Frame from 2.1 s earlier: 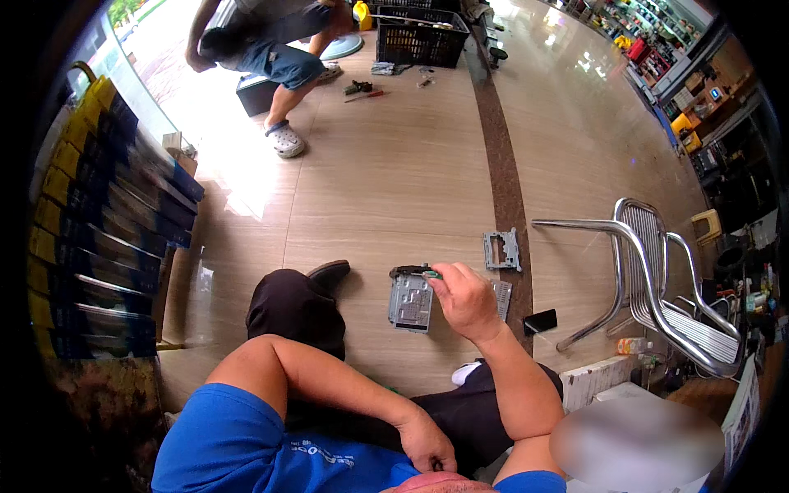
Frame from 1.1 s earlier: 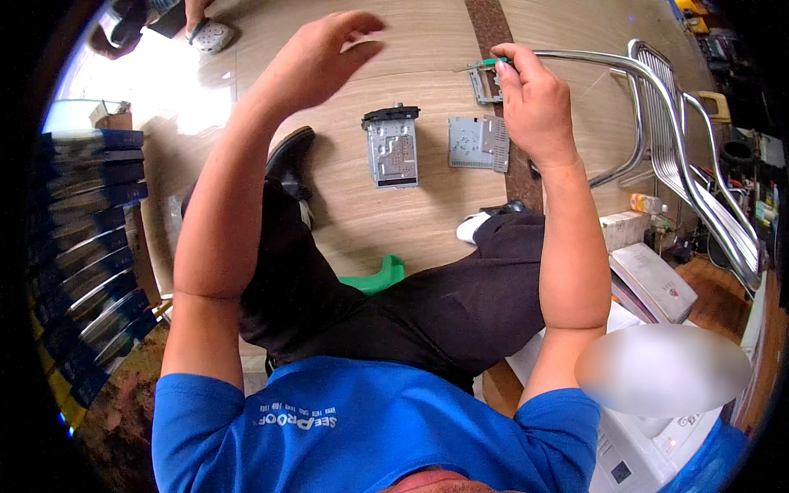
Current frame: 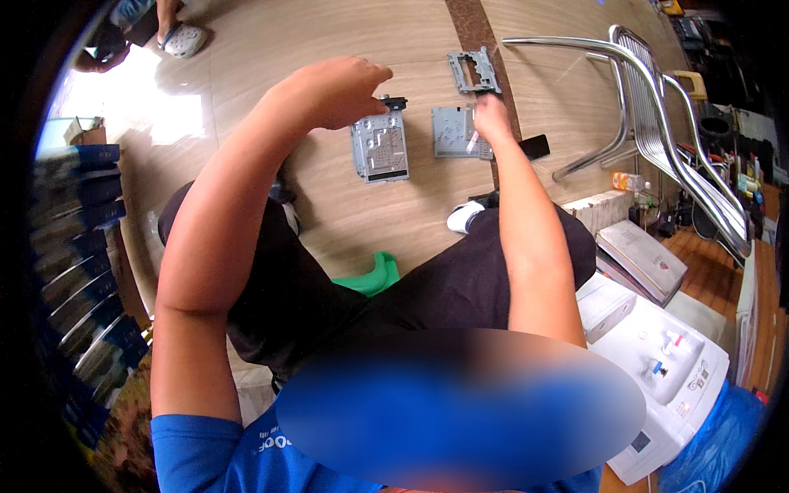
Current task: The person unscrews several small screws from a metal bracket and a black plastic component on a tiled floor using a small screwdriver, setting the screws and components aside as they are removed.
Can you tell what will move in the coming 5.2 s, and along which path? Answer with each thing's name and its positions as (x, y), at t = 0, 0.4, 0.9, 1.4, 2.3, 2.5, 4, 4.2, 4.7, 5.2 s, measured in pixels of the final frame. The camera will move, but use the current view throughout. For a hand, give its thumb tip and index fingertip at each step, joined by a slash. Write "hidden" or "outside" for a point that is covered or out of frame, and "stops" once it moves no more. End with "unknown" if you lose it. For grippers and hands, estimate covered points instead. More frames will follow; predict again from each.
small green-handled screwdriver: (473, 139) hidden hidden hidden (479, 94) (449, 99) hidden hidden hidden hidden
left hand: (378, 109)/(383, 76) (383, 107)/(378, 88) (371, 105)/(375, 80) (361, 117)/(362, 91) (457, 74)/(460, 86) (433, 79)/(435, 97) (369, 92)/(375, 112) (379, 93)/(387, 112) (390, 100)/(394, 124) outside/(330, 1)
right hand: (479, 104)/(478, 102) (455, 161)/(458, 161) (440, 144)/(444, 144) (441, 147)/(441, 148) (462, 91)/(464, 86) (438, 97)/(438, 91) (404, 109)/(404, 98) (398, 120)/(400, 110) (397, 120)/(395, 112) (413, 120)/(416, 117)

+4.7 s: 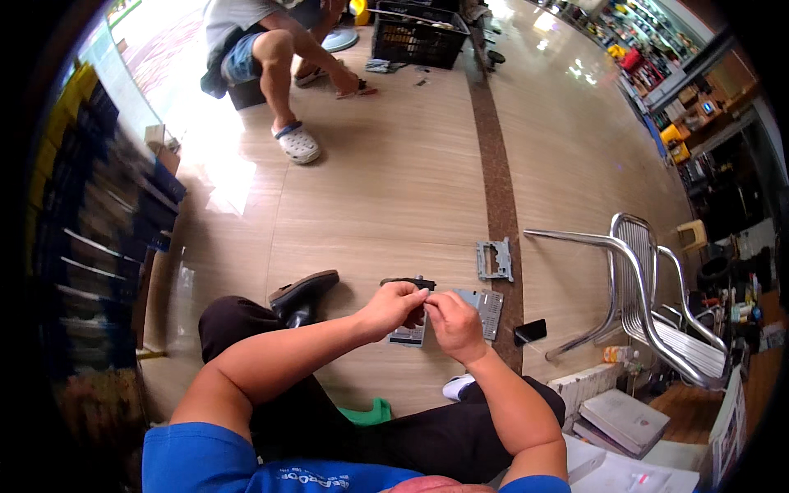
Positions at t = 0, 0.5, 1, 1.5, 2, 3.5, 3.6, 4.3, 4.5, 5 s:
left hand: (426, 289)/(424, 307) (404, 205)/(406, 203) (420, 257)/(411, 247) (413, 265)/(407, 250) (411, 275)/(407, 256) (387, 328)/(392, 313) (393, 333)/(396, 320) (413, 301)/(411, 296) (413, 304)/(407, 299) (402, 305)/(398, 300)
right hand: (428, 307)/(428, 301) (438, 305)/(440, 302) (405, 329)/(409, 327) (403, 327)/(407, 325) (404, 328)/(406, 325) (396, 321)/(391, 309) (400, 320)/(397, 309) (439, 312)/(440, 297) (437, 315)/(438, 301) (436, 318)/(438, 304)

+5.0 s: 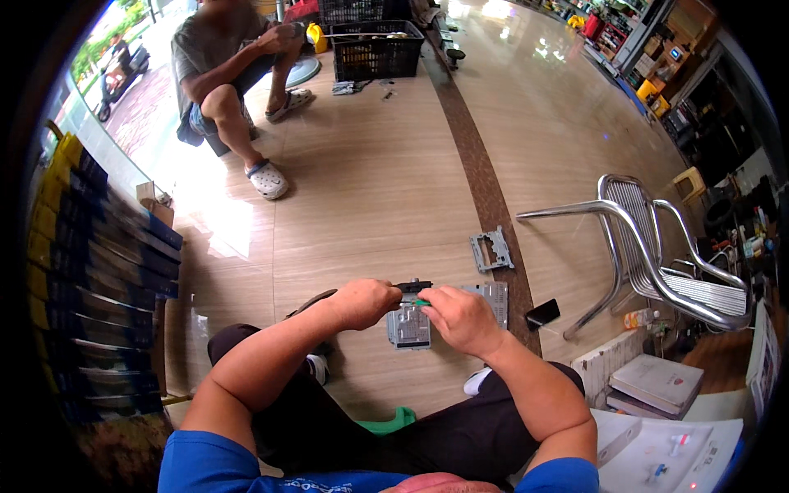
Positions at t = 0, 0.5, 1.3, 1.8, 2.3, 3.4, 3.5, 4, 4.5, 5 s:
left hand: (396, 308)/(393, 304) (392, 310)/(388, 308) (405, 313)/(400, 309) (380, 312)/(377, 302) (378, 306)/(377, 290) (383, 305)/(378, 293) (383, 307)/(378, 295) (386, 316)/(385, 297) (383, 318)/(383, 302) (385, 323)/(389, 304)
right hand: (426, 312)/(425, 298) (430, 313)/(428, 301) (430, 320)/(425, 314) (430, 315)/(420, 303) (424, 343)/(419, 335) (417, 336)/(419, 331) (414, 335)/(417, 331) (411, 342)/(417, 341) (411, 341)/(408, 342) (411, 340)/(408, 341)

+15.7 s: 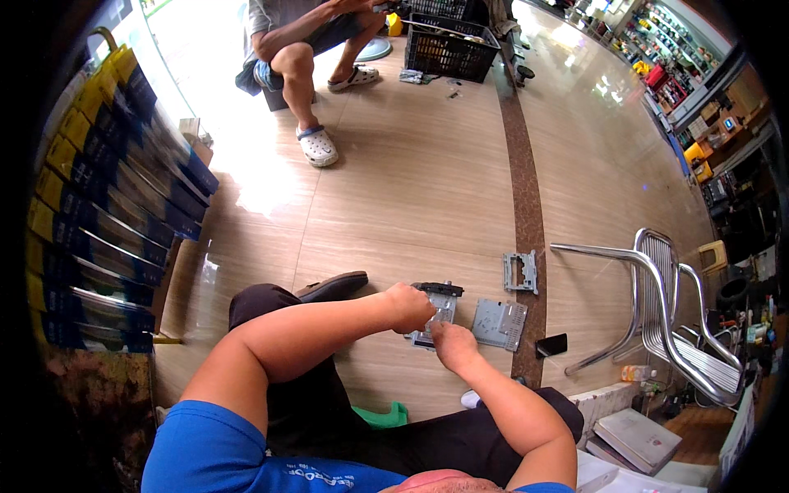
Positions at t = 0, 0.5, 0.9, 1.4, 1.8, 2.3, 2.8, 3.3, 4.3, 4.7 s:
small green-handled screwdriver: hidden hidden hidden hidden (456, 324) (494, 284) hidden hidden hidden hidden
left hand: (418, 332)/(415, 318) (417, 329)/(415, 317) (411, 326)/(415, 313) (412, 325)/(418, 309) (412, 325)/(419, 310) (453, 313)/(449, 297) (435, 324)/(438, 309) (421, 317)/(428, 299) (423, 325)/(429, 310) (422, 324)/(425, 310)
right hand: (436, 333)/(438, 334) (430, 332)/(431, 334) (436, 333)/(434, 335) (459, 325)/(459, 324) (461, 325)/(461, 322) (507, 274)/(500, 279) (504, 329)/(506, 331) (483, 341)/(487, 342) (481, 326)/(485, 326) (479, 327)/(483, 326)

